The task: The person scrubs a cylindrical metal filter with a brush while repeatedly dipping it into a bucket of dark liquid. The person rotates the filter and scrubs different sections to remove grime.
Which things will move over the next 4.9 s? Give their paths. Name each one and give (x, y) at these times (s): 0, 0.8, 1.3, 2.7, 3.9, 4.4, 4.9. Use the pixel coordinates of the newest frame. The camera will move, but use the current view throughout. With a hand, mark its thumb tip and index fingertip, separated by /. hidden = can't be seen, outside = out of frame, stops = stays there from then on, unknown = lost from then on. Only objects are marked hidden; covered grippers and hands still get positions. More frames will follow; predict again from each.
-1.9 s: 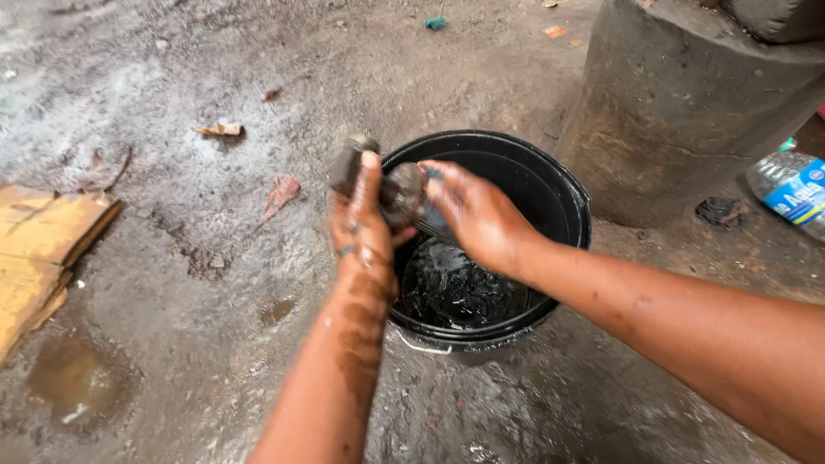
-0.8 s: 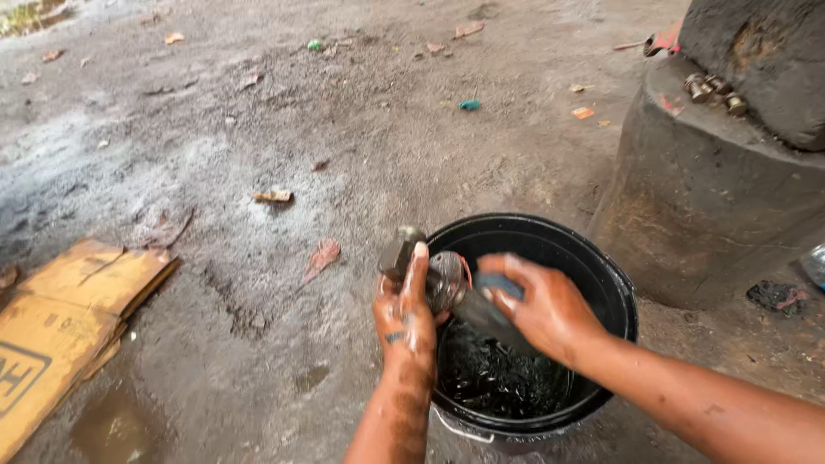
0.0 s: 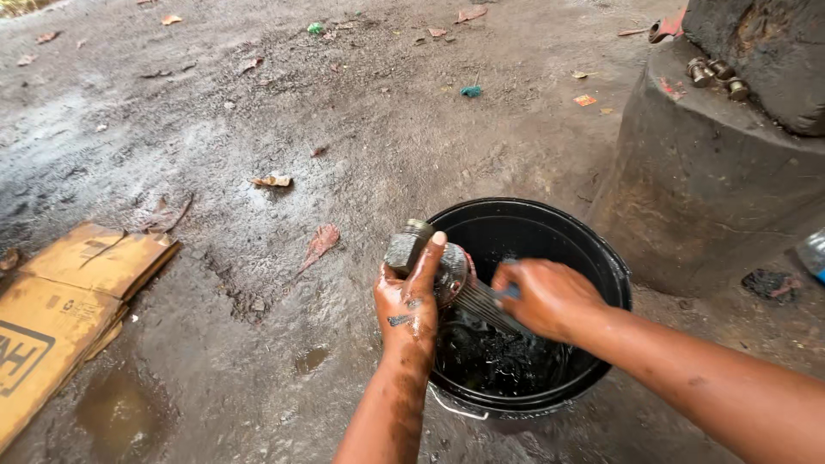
cylindrical pleated metal filter: (454, 280) (539, 280) (502, 262) (283, 425) (516, 283) (512, 279) (423, 338)
black plastic bucket: (518, 312) (605, 335) (607, 319) (692, 405) hidden (717, 388) (495, 314)
small blue scrub pad: (508, 286) hidden hidden (566, 313) hidden hidden hidden
left hand: (438, 240)/(432, 241) (534, 232)/(524, 230) (469, 217)/(466, 213) (215, 391)/(215, 385) (468, 228)/(470, 244) (410, 224)/(441, 249) (381, 275)/(380, 282)
right hand: (503, 305)/(507, 292) (573, 403)/(577, 378) (683, 451)/(654, 413) (508, 358)/(527, 340) unknown

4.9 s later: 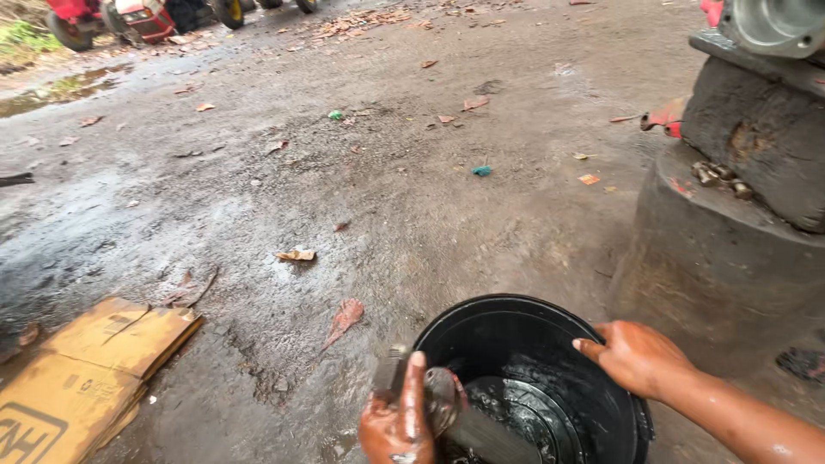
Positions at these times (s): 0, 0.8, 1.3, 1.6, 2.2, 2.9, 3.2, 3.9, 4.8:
cylindrical pleated metal filter: (459, 418) (489, 328) (483, 320) (482, 342) (481, 326) (487, 317) (482, 325) (484, 326) (467, 313)
black plastic bucket: (528, 389) (535, 409) stops
flat metal scraper blade: hidden (607, 256) hidden hidden hidden (447, 276) (453, 297) (520, 290) (492, 315)
left hand: (415, 352)/(411, 357) (389, 328)/(412, 329) (410, 323)/(431, 340) (460, 346)/(449, 370) (462, 362)/(426, 306) (455, 352)/(422, 308) (457, 358)/(424, 309) (461, 362)/(425, 308) (468, 369)/(426, 329)
right hand: (580, 342)/(596, 336) (579, 338)/(603, 284) (546, 318)/(542, 270) (542, 329)/(536, 286) (513, 286)/(500, 272) (461, 309)/(469, 294) (467, 318)/(473, 305) (498, 308)/(495, 311) (473, 331)/(470, 326)

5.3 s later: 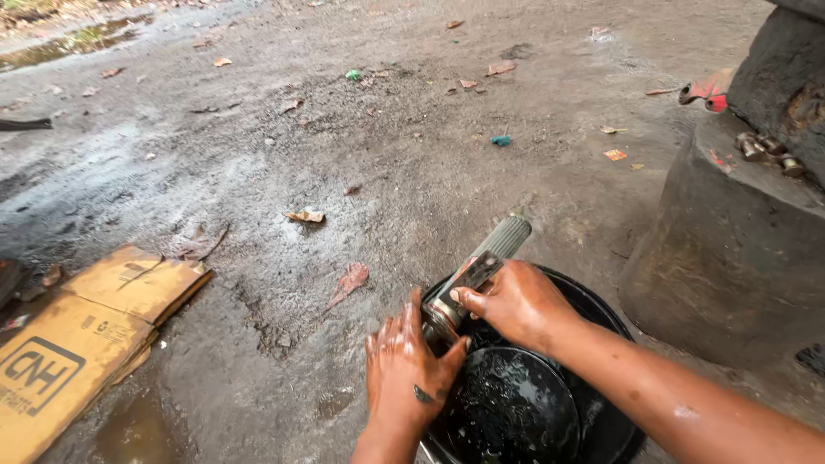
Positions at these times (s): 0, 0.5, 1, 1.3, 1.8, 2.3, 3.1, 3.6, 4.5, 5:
cylindrical pleated metal filter: (474, 277) (474, 281) (475, 295) (476, 291) (427, 243) (431, 262) (425, 255) (428, 255) (395, 242) (400, 247)
flat metal scraper blade: (473, 277) (494, 287) (479, 268) (519, 241) (490, 261) (473, 277) (474, 280) (468, 292) (471, 257) (453, 274)
left hand: (466, 344)/(412, 284) (464, 351)/(417, 287) (471, 353)/(427, 287) (469, 342)/(424, 294) (445, 310)/(413, 279) (446, 316)/(426, 293) (445, 310)/(422, 288) (442, 307)/(415, 288) (445, 290)/(430, 290) (448, 303)/(430, 298)
right hand: (457, 297)/(467, 304) (464, 311)/(470, 312) (465, 297)/(463, 287) (506, 259)/(509, 276) (482, 275)/(479, 275) (461, 293)/(468, 307) (462, 305)/(467, 312) (459, 304)/(460, 312) (459, 288)/(470, 293) (456, 310)/(464, 304)

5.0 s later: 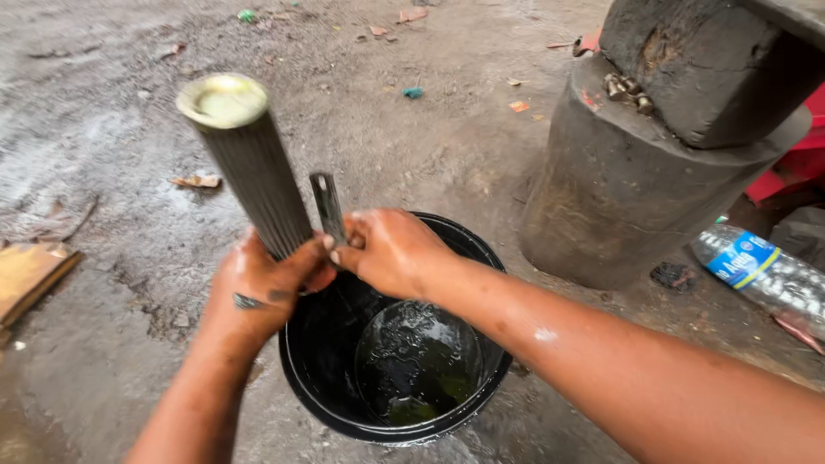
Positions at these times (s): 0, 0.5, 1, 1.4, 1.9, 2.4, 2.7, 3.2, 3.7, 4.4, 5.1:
cylindrical pleated metal filter: (262, 187) (245, 196) (272, 215) (273, 219) (285, 219) (293, 220) (286, 224) (288, 226) (226, 220) (229, 222) (285, 215)
flat metal scraper blade: (329, 213) (350, 195) (342, 215) (338, 228) (335, 226) (339, 221) (334, 224) (339, 227) (373, 210) (368, 212) (340, 229)
left hand: (324, 244)/(307, 242) (310, 218)/(315, 246) (322, 236)/(314, 259) (317, 244)/(316, 258) (324, 252)/(320, 266) (330, 255)/(323, 258) (325, 255)/(320, 257) (332, 259)/(324, 256) (253, 234)/(297, 248) (250, 232)/(294, 249) (321, 248)/(317, 252)
right hand: (334, 251)/(346, 244) (345, 223)/(364, 236) (341, 241)/(363, 243) (337, 255)/(349, 245) (341, 261)/(336, 243) (340, 261)/(340, 237) (341, 258)/(340, 244) (342, 258)/(339, 244) (370, 223)/(370, 237) (361, 237)/(358, 247) (339, 263)/(344, 261)

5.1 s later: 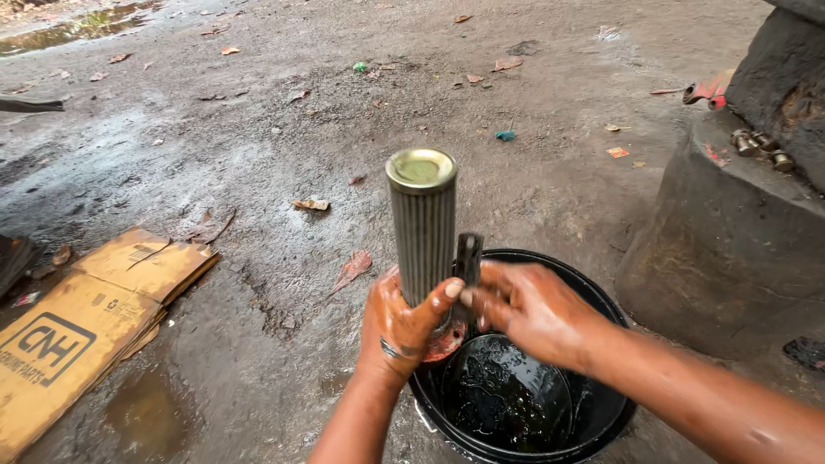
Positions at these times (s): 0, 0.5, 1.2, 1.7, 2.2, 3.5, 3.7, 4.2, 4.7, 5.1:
cylindrical pleated metal filter: (425, 251) (437, 254) (373, 248) (358, 257) (399, 247) (430, 279) (432, 279) (409, 233) (429, 238) (427, 239)
flat metal scraper blade: (467, 268) (472, 272) (501, 250) (499, 249) (485, 258) (473, 269) (471, 274) (462, 248) (473, 254) (482, 258)
left hand: (457, 284)/(443, 287) (464, 286)/(443, 285) (390, 250)/(424, 275) (346, 246)/(400, 259) (429, 255)/(425, 275) (464, 280)/(456, 263) (464, 275)/(454, 264) (457, 263)/(450, 272) (467, 269)/(454, 277) (466, 264)/(446, 278)
right hand: (465, 300)/(464, 298) (471, 297)/(465, 292) (496, 269)/(495, 282) (490, 262)/(489, 275) (486, 279)/(489, 286) (472, 277)/(472, 279) (473, 285)/(478, 282) (465, 278)/(476, 272) (469, 280)/(479, 282) (478, 293)/(482, 291)

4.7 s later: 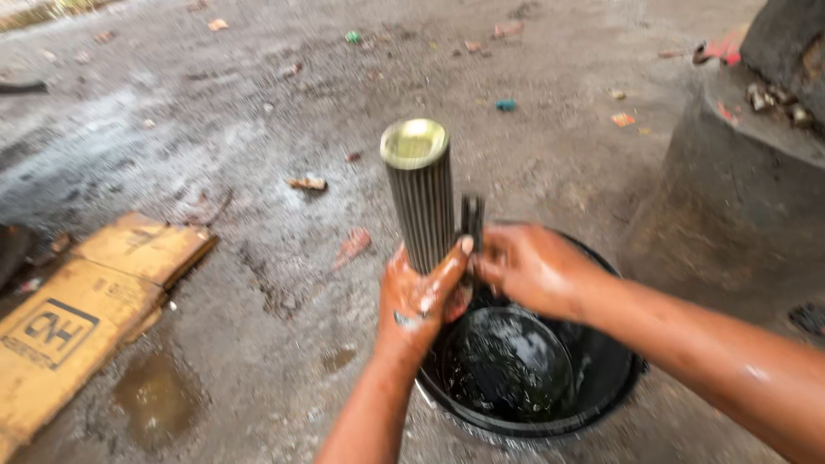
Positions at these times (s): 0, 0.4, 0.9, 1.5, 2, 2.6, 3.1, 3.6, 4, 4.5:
flat metal scraper blade: (472, 232) (482, 235) (472, 236) (488, 242) (492, 230) (479, 227) (478, 247) (487, 252) stops
left hand: (466, 247)/(452, 255) (465, 241)/(445, 257) (463, 236)/(442, 245) (462, 229)/(439, 247) (477, 236)/(451, 259) stops
right hand: (468, 258)/(479, 260) (478, 272)/(482, 269) (471, 267)/(479, 269) (476, 284)/(490, 289) (488, 258)/(493, 262) (479, 275)/(485, 269) (476, 276)/(471, 271) (479, 273)/(483, 272) (477, 271)/(486, 274) (473, 267)/(476, 271)

